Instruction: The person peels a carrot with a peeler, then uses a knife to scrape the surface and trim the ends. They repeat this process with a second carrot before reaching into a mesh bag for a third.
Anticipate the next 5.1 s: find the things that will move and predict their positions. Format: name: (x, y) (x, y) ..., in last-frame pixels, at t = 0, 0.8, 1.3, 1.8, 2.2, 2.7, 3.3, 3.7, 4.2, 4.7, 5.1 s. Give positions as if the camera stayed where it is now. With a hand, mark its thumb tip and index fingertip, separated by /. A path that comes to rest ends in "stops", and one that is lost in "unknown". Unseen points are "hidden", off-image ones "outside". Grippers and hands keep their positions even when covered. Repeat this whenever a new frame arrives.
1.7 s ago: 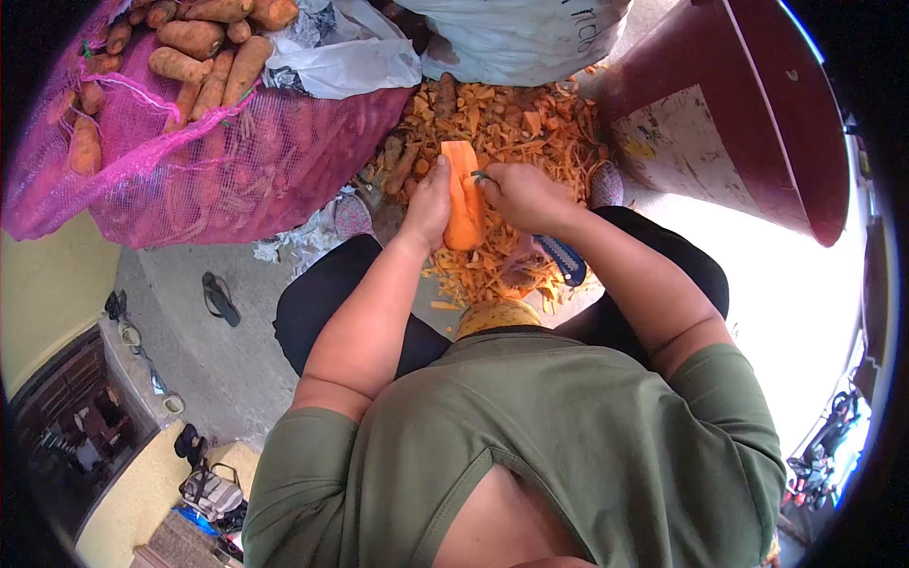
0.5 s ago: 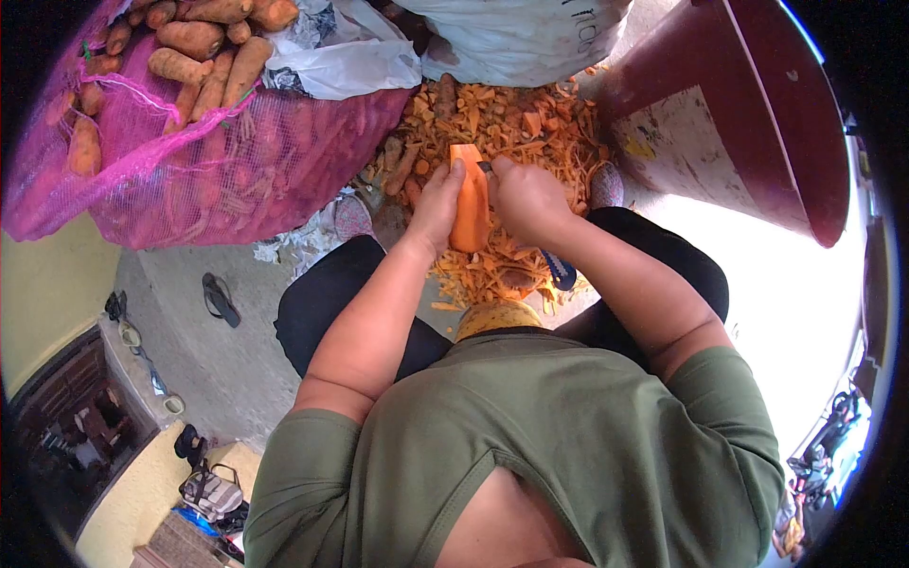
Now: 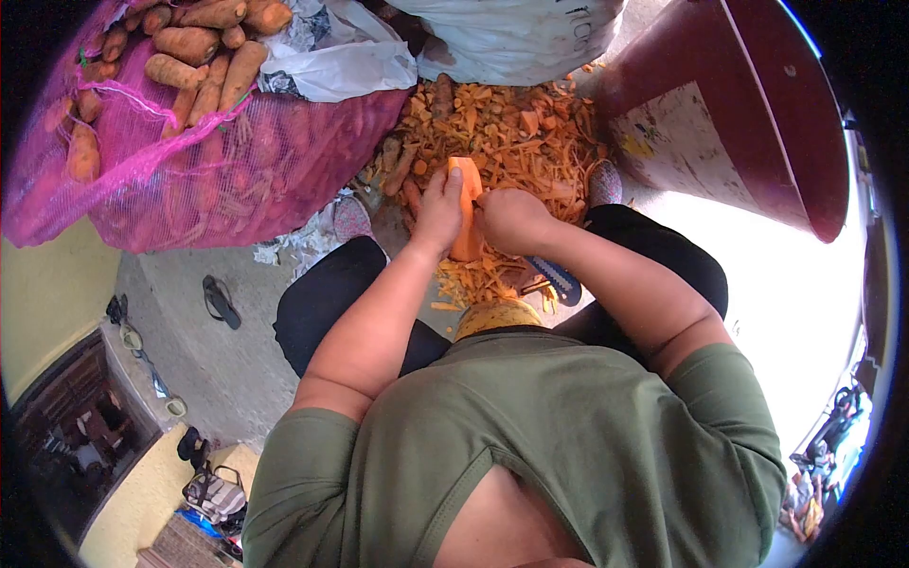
large peeled carrot: (466, 207) (469, 187) (467, 186) (465, 176) (458, 175) (464, 173) (448, 170) (454, 170) (451, 169) (448, 164) (441, 166)
blue utility knife: (551, 273) (557, 237) (563, 239) (546, 237) (561, 238) (546, 251) (562, 237) (551, 265) (557, 258) (554, 287) (556, 261)
pink Y-shaped peeler: (528, 278) (526, 237) (531, 240) (499, 253) (531, 229) (517, 256) (532, 225) (521, 262) (527, 265) (525, 260) (523, 257)
left hand: (454, 167)/(462, 170) (461, 174)/(474, 175) (457, 172)/(472, 174) (466, 173)/(468, 155) (442, 164)/(460, 161) (458, 170)/(465, 154) (427, 160)/(454, 154) (439, 160)/(450, 150) (440, 160)/(443, 149) (459, 164)/(438, 150) (431, 154)/(440, 148)
right hand: (487, 223)/(493, 217) (497, 161)/(508, 166) (498, 165)/(508, 169) (482, 158)/(488, 182) (496, 148)/(512, 156) (473, 173)/(489, 187) (497, 150)/(510, 159) (476, 189)/(486, 194) (479, 195)/(491, 203) (488, 214)/(494, 208) (486, 189)/(493, 190)

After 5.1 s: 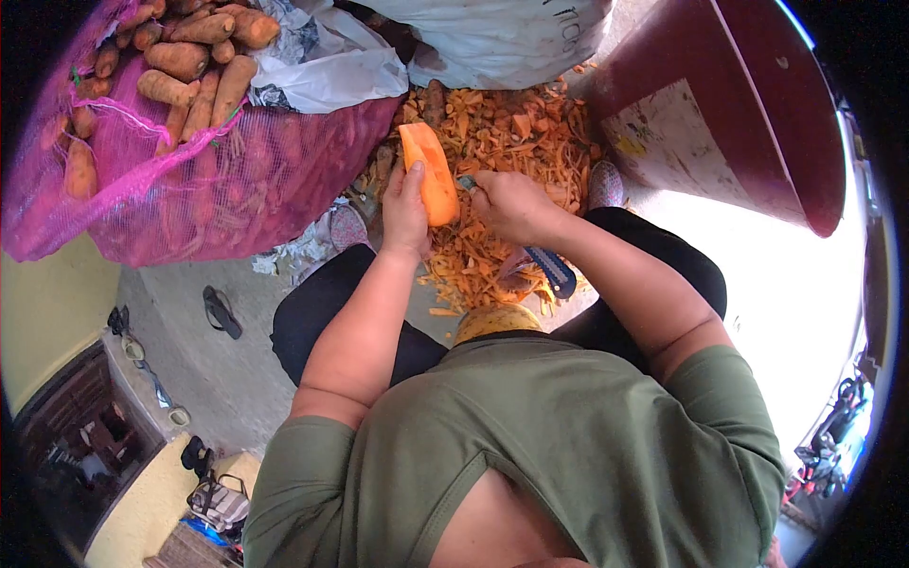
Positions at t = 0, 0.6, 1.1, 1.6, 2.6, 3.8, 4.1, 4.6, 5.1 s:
large peeled carrot: (430, 175) (437, 173) (436, 174) (436, 176) (441, 185) (478, 252) (478, 198) (490, 195) (514, 211)
blue utility knife: (548, 266) (539, 264) (548, 268) (539, 266) (527, 200) (551, 240) (583, 170) (564, 138) (550, 156)
pink Y-shaped peeler: (514, 263) (505, 278) (515, 270) (502, 275) (490, 212) (524, 257) (555, 182) (527, 163) (509, 160)
left hand: (420, 163)/(429, 157) (432, 168)/(432, 154) (422, 166)/(436, 156) (425, 167)/(430, 154) (430, 169)/(447, 165) (484, 264)/(501, 222) (503, 227)/(494, 175) (500, 223)/(485, 179) (527, 253)/(536, 212)
right hand: (476, 196)/(483, 196) (454, 203)/(467, 219) (467, 195)/(480, 201) (453, 203)/(468, 220) (494, 117)/(504, 101) (502, 141)/(523, 148) (565, 69)/(578, 75) (570, 42)/(583, 54) (546, 72)/(550, 92)

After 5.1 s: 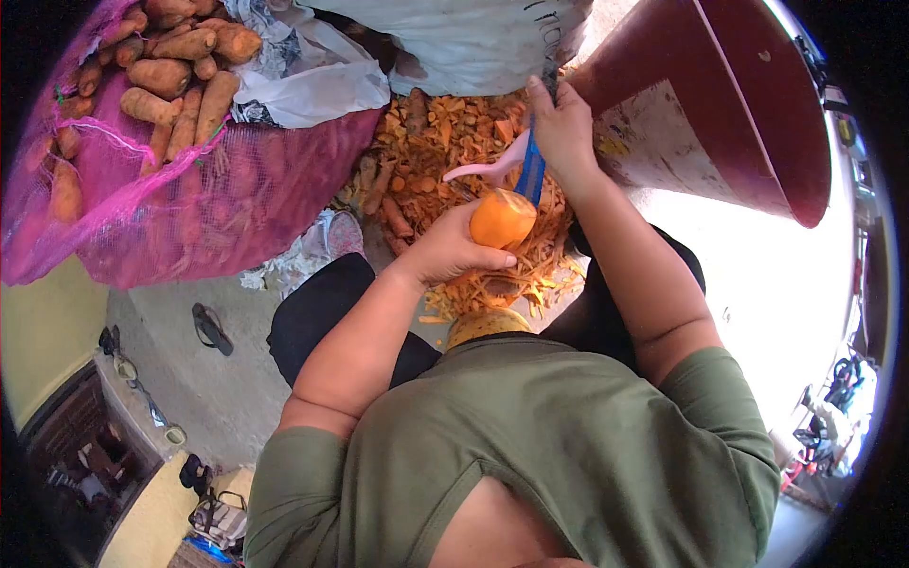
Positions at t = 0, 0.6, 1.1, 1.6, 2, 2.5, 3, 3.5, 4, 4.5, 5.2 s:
large peeled carrot: (501, 222) (437, 180) (424, 188) (419, 198) (421, 206) (436, 205) (410, 197) (419, 207) (421, 228) (427, 204) (422, 221)
blue utility knife: (534, 163) (471, 167) (471, 189) (469, 186) (468, 196) (471, 190) (467, 189) (470, 190) (472, 188) (470, 187) (483, 172)
pink Y-shaped peeler: (494, 169) (544, 196) (586, 221) (585, 216) (584, 217) (592, 222) (588, 216) (585, 211) (589, 215) (593, 220) (577, 213)
left hand: (516, 263)/(523, 221) (457, 205)/(440, 178) (437, 213)/(426, 184) (436, 218)/(432, 194) (433, 229)/(434, 206) (452, 242)/(447, 202) (439, 209)/(427, 175) (441, 221)/(437, 190) (431, 214)/(440, 202) (455, 216)/(437, 187) (438, 229)/(433, 188)
right hand: (529, 80)/(533, 99) (482, 187)/(504, 180) (500, 211)/(509, 204) (504, 203)/(504, 194) (505, 212)/(508, 204) (508, 208)/(510, 201) (493, 207)/(502, 198) (496, 212)/(509, 200) (500, 204)/(504, 196) (494, 207)/(509, 199) (499, 193)/(509, 183)

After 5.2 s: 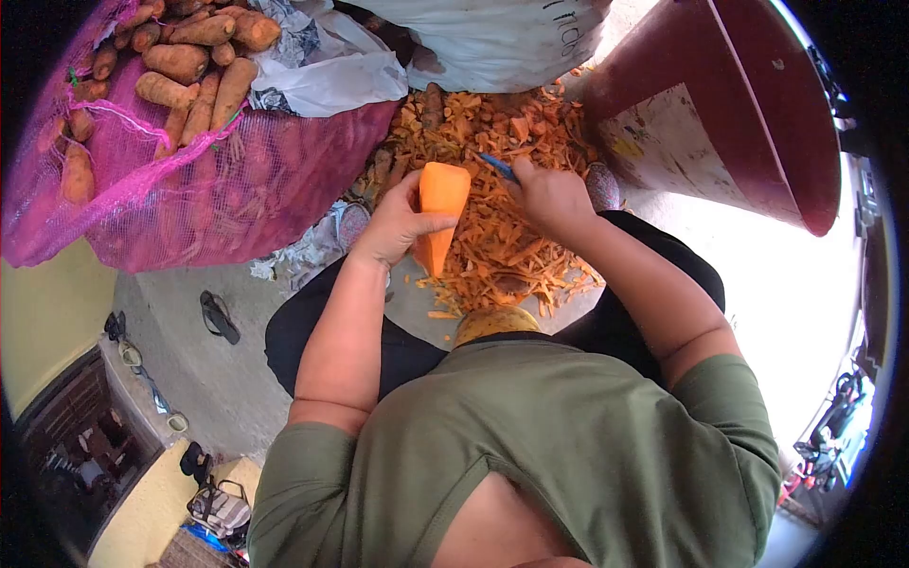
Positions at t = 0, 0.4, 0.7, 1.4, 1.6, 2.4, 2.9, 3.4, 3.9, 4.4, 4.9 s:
large peeled carrot: (439, 213) (426, 199) (431, 208) (428, 218) (429, 218) (465, 252) (465, 251) (468, 251) (463, 241) (457, 233) (469, 248)
blue utility knife: (500, 168) (475, 191) (476, 187) (493, 142) (528, 99) (537, 88) (560, 84) (590, 70) (584, 79) (505, 127) (592, 76)
pink Y-shaped peeler: (592, 211) (582, 206) (586, 210) (550, 197) (539, 193) (506, 207) (516, 184) (521, 150) (514, 140) (478, 244) (527, 144)
left hand: (455, 222)/(450, 181) (453, 205)/(436, 173) (456, 209)/(445, 180) (420, 194)/(439, 180) (421, 190)/(435, 169) (460, 195)/(488, 205) (455, 197)/(484, 210) (455, 198)/(484, 211) (448, 190)/(481, 202) (440, 189)/(473, 197) (466, 200)/(486, 210)
right hand: (515, 189)/(526, 179) (496, 208)/(512, 197) (506, 204)/(510, 196) (497, 160)/(517, 153) (514, 128)/(538, 124) (510, 104)/(519, 100) (537, 90)/(545, 90) (563, 69)/(567, 76) (557, 77)/(563, 86) (488, 134)/(497, 137) (569, 78)/(578, 77)

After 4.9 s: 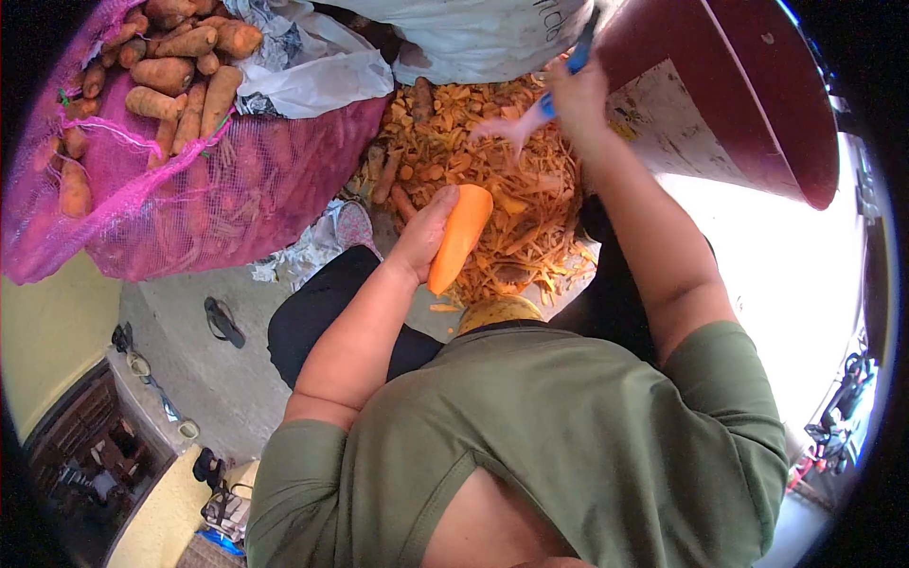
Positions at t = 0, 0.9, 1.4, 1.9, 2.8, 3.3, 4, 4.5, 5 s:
blue utility knife: (577, 58) (570, 74) (447, 88) (449, 85) (621, 36) (609, 44) (527, 73) (577, 49) (592, 46)
pink Y-shaped peeler: (516, 131) (503, 168) (461, 188) (468, 187) (557, 110) (541, 107) (494, 177) (518, 119) (522, 105)
slim brown-skinned carrot: (153, 104) (153, 104) (153, 104) (161, 121) (454, 160) (458, 182) (460, 224) (463, 207) (453, 203)
left hand: (453, 190)/(475, 198) (494, 195)/(464, 149) (411, 140)/(381, 118) (148, 90)/(145, 100) (438, 155)/(465, 157) (437, 176)/(463, 170) (457, 188)/(479, 183) (449, 192)/(477, 187) (442, 187)/(469, 183)
right hand: (553, 62)/(563, 60) (544, 98)/(540, 92) (456, 129)/(471, 121) (447, 132)/(472, 126) (583, 66)/(587, 59) (573, 53)/(579, 53) (505, 99)/(512, 97) (546, 60)/(556, 66) (554, 46)/(562, 53)

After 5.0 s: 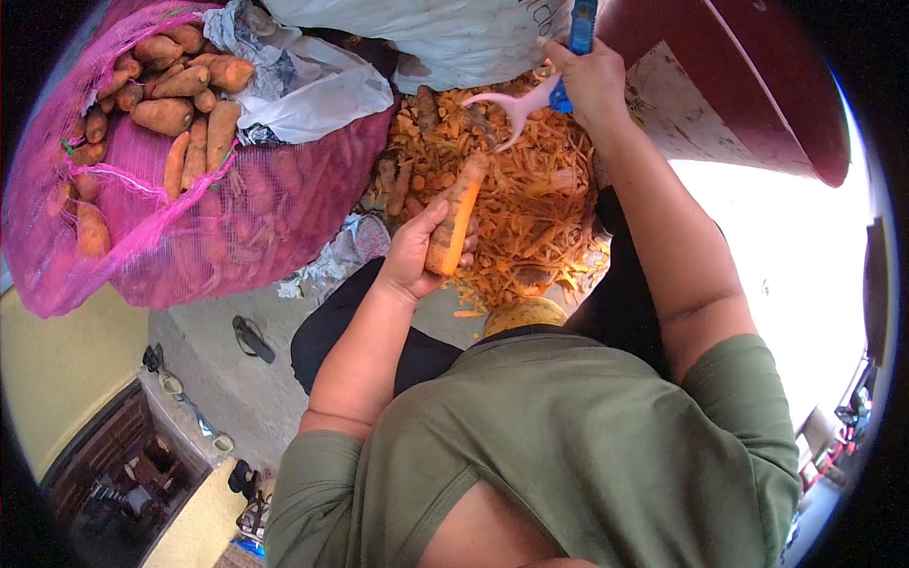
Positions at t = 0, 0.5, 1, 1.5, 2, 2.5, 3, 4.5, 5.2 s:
blue utility knife: (579, 37) (557, 44) (569, 35) (557, 39) (513, 75) (473, 115) (470, 116) (549, 44) (485, 94)
pink Y-shaped peeler: (517, 108) (508, 128) (512, 107) (502, 123) (476, 184) (468, 241) (473, 238) (503, 133) (477, 210)
slim brown-skinned carrot: (456, 216) (449, 222) (454, 221) (452, 220) (448, 229) (453, 225) (455, 232) (459, 234) (451, 258)
right hand: (541, 43)/(551, 48) (522, 57)/(534, 55) (531, 43)/(545, 48) (520, 54)/(532, 60) (472, 101)/(490, 104) (442, 147)/(466, 145) (446, 157)/(470, 153) (508, 62)/(530, 69) (452, 127)/(480, 129)

